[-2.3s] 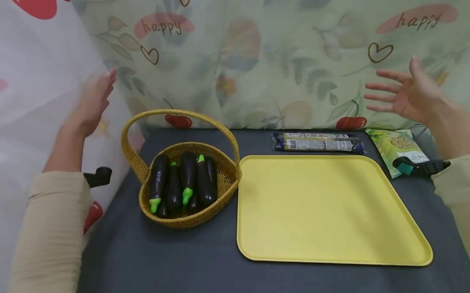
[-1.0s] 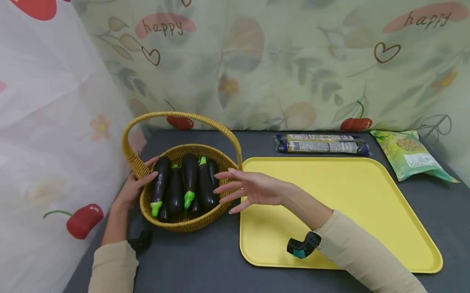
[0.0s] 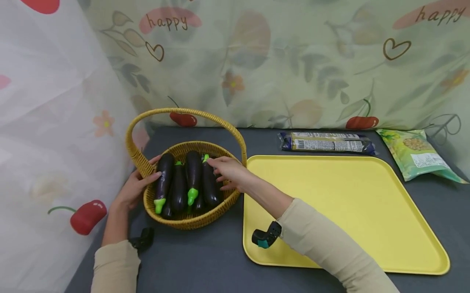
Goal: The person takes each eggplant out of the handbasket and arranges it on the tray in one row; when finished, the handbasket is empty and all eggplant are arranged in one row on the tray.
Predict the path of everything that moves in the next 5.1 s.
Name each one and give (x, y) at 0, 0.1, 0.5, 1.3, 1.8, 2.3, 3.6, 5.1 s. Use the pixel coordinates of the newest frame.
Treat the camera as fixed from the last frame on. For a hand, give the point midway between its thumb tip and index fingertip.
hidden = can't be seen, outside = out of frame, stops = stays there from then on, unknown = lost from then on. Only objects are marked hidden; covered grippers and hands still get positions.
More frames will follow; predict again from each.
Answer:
dark purple eggplant with green stem: (210, 183) (210, 183) (207, 186) (204, 182) (225, 204) (264, 203) (255, 197) (253, 194)
right hand: (210, 161) (209, 162) (205, 168) (205, 166) (222, 185) (257, 186) (256, 182) (266, 172)

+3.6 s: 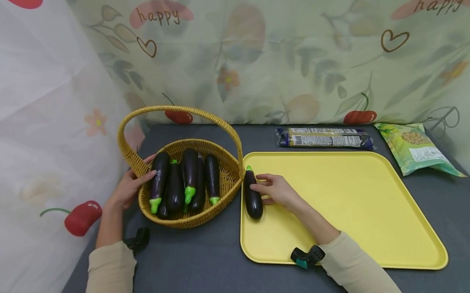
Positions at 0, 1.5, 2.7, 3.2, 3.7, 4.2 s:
right hand: (253, 180) (263, 169) (200, 166) (195, 163) (190, 165) (191, 165)

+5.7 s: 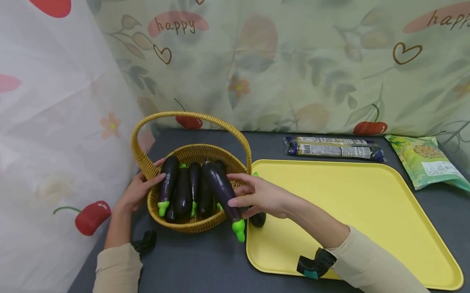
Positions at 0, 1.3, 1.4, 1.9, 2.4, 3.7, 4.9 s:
dark purple eggplant with green stem: hidden (277, 200) (276, 199) (271, 197) (271, 197) (272, 191) (272, 191)

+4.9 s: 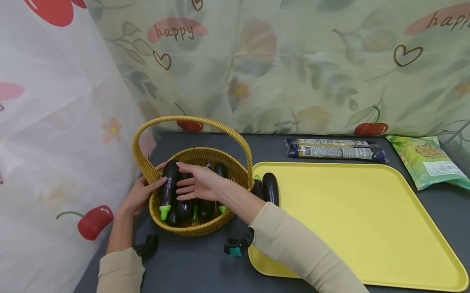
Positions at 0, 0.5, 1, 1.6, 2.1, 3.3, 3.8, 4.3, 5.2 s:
dark purple eggplant with green stem: (169, 188) (169, 188) (169, 186) (170, 185) (168, 184) (168, 183) (172, 175) (181, 173) (217, 207)
right hand: (181, 165) (180, 161) (183, 161) (185, 156) (181, 158) (172, 162) (178, 154) (186, 150) (217, 177)

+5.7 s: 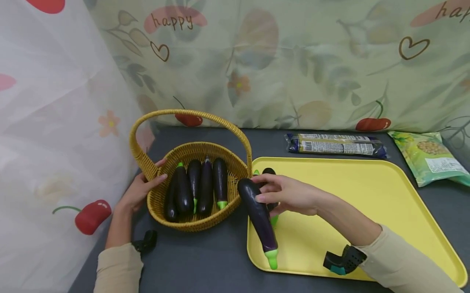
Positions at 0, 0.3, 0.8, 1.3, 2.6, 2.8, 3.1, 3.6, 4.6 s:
dark purple eggplant with green stem: (259, 219) (280, 216) (290, 197) (286, 195) stops
right hand: (253, 187) (274, 185) (290, 173) (286, 172) (285, 172) (285, 172) (284, 171) (289, 166) (244, 181)

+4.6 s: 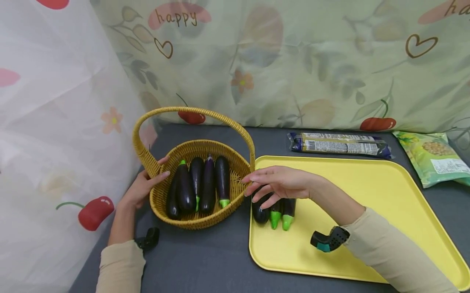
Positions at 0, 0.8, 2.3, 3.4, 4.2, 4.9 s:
dark purple eggplant with green stem: (185, 187) (185, 187) (186, 187) (202, 180) (239, 201) (287, 216)
right hand: (247, 180) (203, 175) (187, 180) (209, 170) (242, 194) (287, 207)

